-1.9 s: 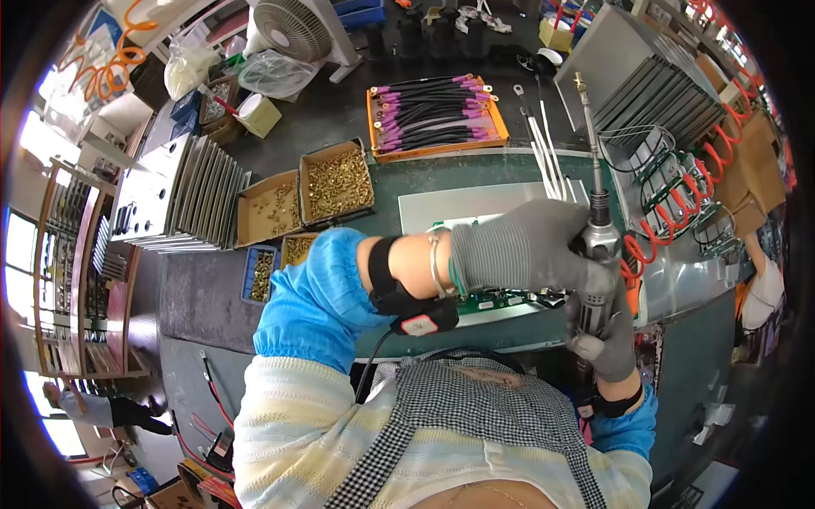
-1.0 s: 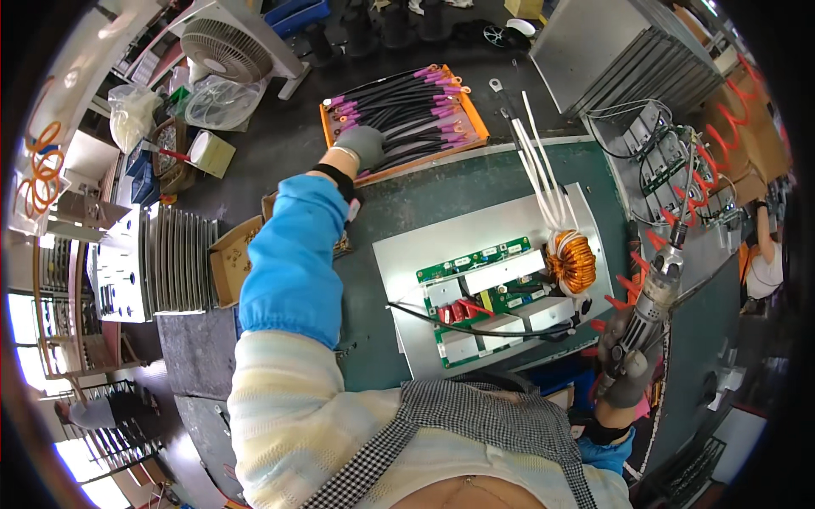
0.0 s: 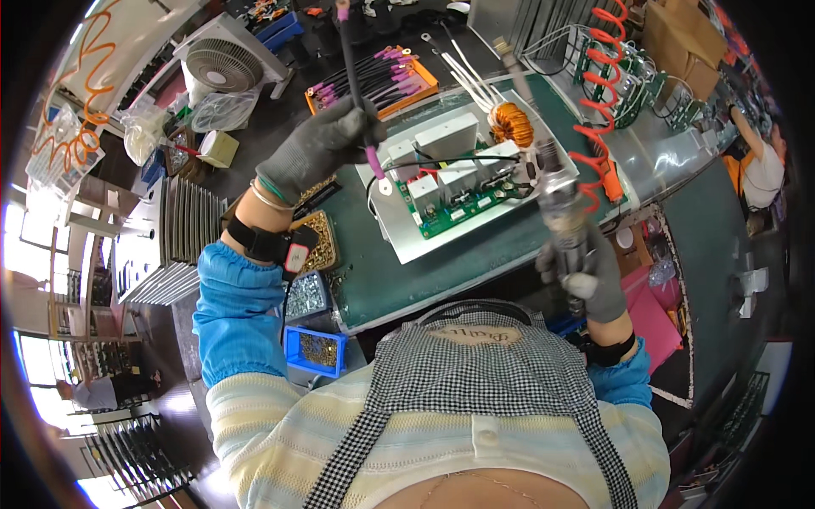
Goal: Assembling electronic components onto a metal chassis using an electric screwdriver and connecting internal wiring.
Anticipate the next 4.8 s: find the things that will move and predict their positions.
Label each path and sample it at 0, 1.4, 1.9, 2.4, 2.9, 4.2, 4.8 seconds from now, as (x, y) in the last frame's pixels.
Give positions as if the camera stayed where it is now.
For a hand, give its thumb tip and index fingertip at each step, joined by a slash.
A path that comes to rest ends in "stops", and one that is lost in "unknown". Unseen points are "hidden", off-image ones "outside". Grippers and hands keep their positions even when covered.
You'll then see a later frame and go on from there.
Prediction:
silver pneumatic screwdriver: (562, 210) (574, 272) (568, 263) (561, 262) (563, 259) (552, 118) (557, 110)
black cable with purple ends: (354, 89) (572, 106) (571, 120) (580, 136) (580, 139) (557, 162) (557, 162)
left hand: (359, 111)/(378, 114) (560, 130)/(550, 130) (558, 137)/(548, 140) (555, 151)/(545, 155) (554, 150)/(545, 154) (335, 295)/(333, 283) (408, 296)/(415, 288)
right hand: (571, 280)/(557, 217) (581, 319)/(575, 272) (570, 299)/(562, 265) (565, 292)/(553, 263) (572, 277)/(553, 280) (552, 114)/(552, 108) (543, 105)/(541, 96)

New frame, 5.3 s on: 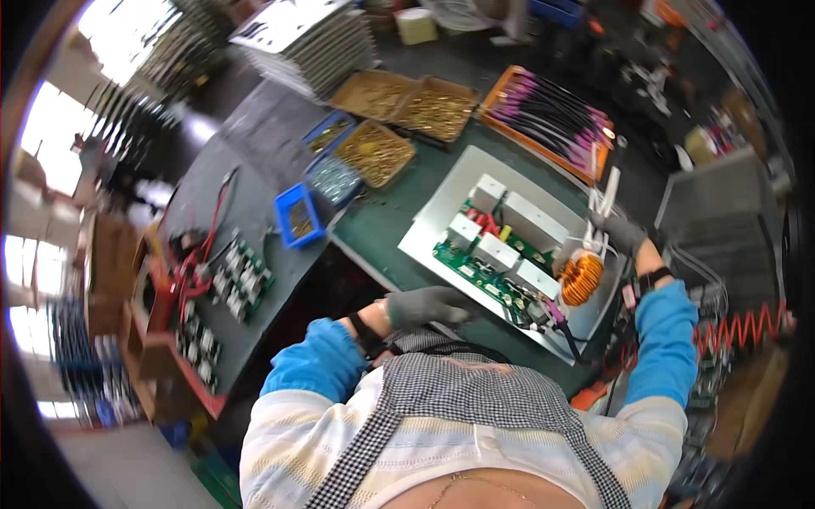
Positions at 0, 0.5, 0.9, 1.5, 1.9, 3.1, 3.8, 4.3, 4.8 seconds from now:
black cable with purple ends: (568, 337) (502, 340) (470, 363) hidden hidden outside hidden hidden hidden
metal chassis with circuit board and copper coil: (512, 248) (511, 215) (603, 278) outside outside outside outside hidden hidden
left hand: (465, 319)/(476, 309) (421, 280)/(436, 264) (509, 235)/(527, 225) (609, 399)/(608, 397) (568, 388)/(567, 383) (545, 341)/(545, 335) (547, 360)/(544, 359) (448, 138)/(440, 137) (302, 53)/(295, 38)
right hand: (588, 211)/(585, 211) (620, 233)/(619, 235) (644, 385)/(647, 366) outside outside outside outside unknown

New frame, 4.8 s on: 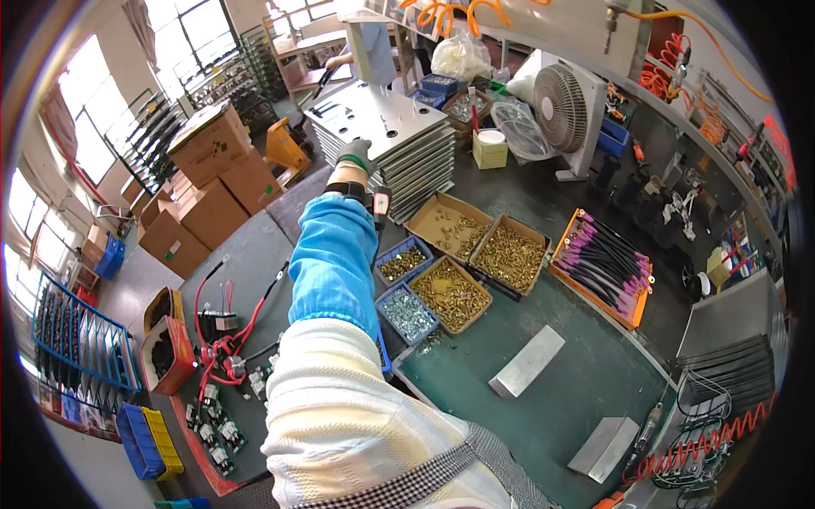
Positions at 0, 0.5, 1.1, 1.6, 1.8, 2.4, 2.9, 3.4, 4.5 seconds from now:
metal plate with rectangular cutout and black grommets: (376, 117) (372, 117) (378, 105) (382, 105) (444, 140) (584, 408) (584, 406) (587, 399) (592, 406)
left hand: (372, 164)/(366, 143) (363, 144)/(368, 147) (396, 117)/(395, 120) (427, 168)/(427, 152) (490, 295)/(495, 260) (544, 464)/(559, 442) (562, 442)/(567, 445) (552, 436)/(553, 439) (241, 352)/(240, 348)
right hand: outside (654, 494)/(655, 501) (648, 487)/(659, 491) (649, 433)/(657, 423) (606, 361)/(598, 340) (649, 456)/(645, 442) (655, 426)/(653, 419) (647, 442)/(655, 435) (521, 419)/(526, 413)

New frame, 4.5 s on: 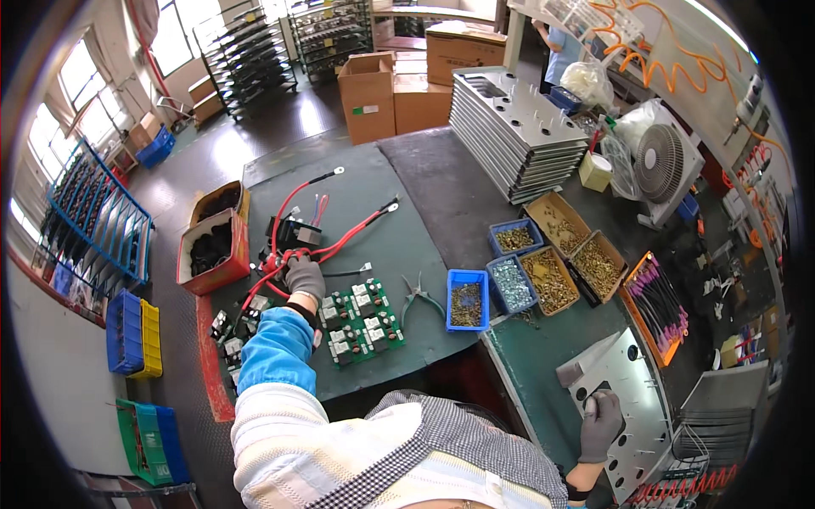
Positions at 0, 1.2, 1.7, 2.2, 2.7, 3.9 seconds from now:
black component wound with red cable: (287, 267) (660, 429) (659, 425) (651, 453) (646, 483) (598, 447)
left hand: (312, 272)/(310, 268) (644, 385)/(660, 376) (656, 410)/(667, 389) (652, 431)/(666, 413) (625, 447)/(647, 426) (568, 448)/(589, 467)
right hand: (592, 402)/(596, 397) (684, 430)/(679, 402) (673, 450)/(686, 437) (604, 439)/(594, 443) (692, 473)/(682, 468) (689, 471)/(692, 467)

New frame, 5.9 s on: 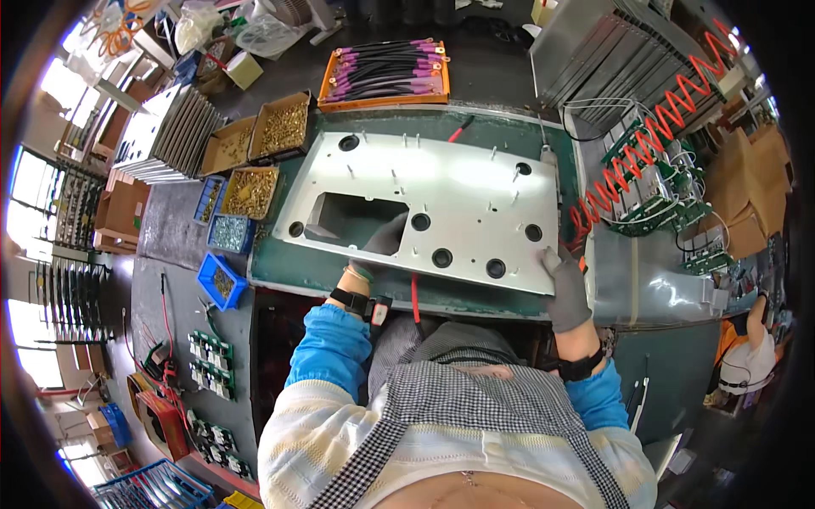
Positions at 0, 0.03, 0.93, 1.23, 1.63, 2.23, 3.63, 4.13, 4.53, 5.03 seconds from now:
metal plate with rectangular cutout and black grommets: (427, 210) (426, 208) (425, 195) (407, 188) (413, 194) (404, 187) stops
black component wound with red cable: (415, 290) (414, 289) (462, 293) (449, 285) (461, 288) stops
orange and black electric screwdriver: (582, 263) (582, 263) (582, 263) (582, 263) (582, 263) (582, 263) (500, 225) (309, 171) (492, 212) (606, 236)
small brass screw: hidden hidden hidden hidden hidden hidden hidden hidden (393, 227) (433, 240)
left hand: (423, 247)/(422, 212) (422, 244)/(420, 209) (402, 226)/(420, 219) (416, 239)/(419, 224) (425, 235)/(437, 225) (343, 281)/(341, 264) (244, 189)/(251, 181) (276, 182)/(297, 169) (376, 223)/(402, 217) (431, 254)/(448, 231)
right hand: (545, 248)/(539, 234) (547, 248)/(539, 233) (534, 261)/(532, 234) (521, 250)/(527, 230) (568, 263)/(572, 255) (587, 255)/(580, 231) (628, 313)/(655, 173) (526, 228)/(503, 85) (582, 228)/(583, 129) (633, 220)/(623, 175)

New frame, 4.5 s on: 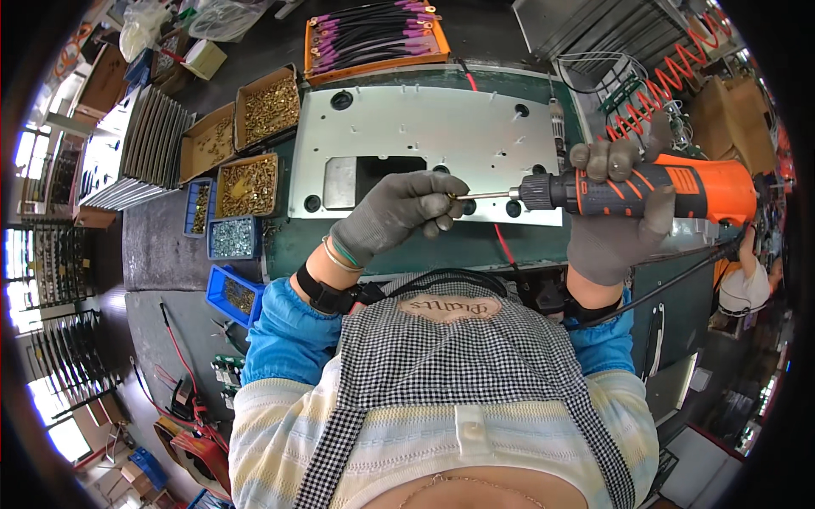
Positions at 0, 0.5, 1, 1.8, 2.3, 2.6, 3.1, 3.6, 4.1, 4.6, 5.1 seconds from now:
black component wound with red cable: (503, 243) (503, 243) (503, 243) (500, 251) (500, 259) (505, 260) (505, 261) (502, 261) (500, 249) stops
orange and black electric screwdriver: (643, 191) (663, 191) (688, 175) (674, 187) (646, 163) (632, 149) (605, 126) (587, 95) (612, 166) (618, 174) (647, 181)
small brass screw: (457, 197) (494, 201) (546, 155) (549, 189) (522, 176) (505, 167) (494, 164) stops
small brass screw: hidden hidden hidden hidden hidden hidden hidden hidden hidden (479, 246) (510, 195)
left hand: (445, 196)/(462, 185) (499, 219)/(508, 193) (435, 233)/(437, 212) (470, 205)/(476, 188) (469, 214)/(476, 196) (470, 218)/(476, 201) (469, 218)/(476, 200) (465, 218)/(472, 200) (452, 261)/(452, 258) (483, 257)/(486, 238) (477, 248)/(473, 234)
right hand: (679, 197)/(660, 113) (679, 179)/(665, 140) (708, 169)/(693, 148) (697, 187)/(683, 158) (666, 161)/(657, 129) (644, 148)/(632, 115) (568, 129)/(575, 81) (539, 103)/(539, 95) (638, 175)/(595, 113) (625, 156)/(601, 123) (652, 176)/(649, 132)

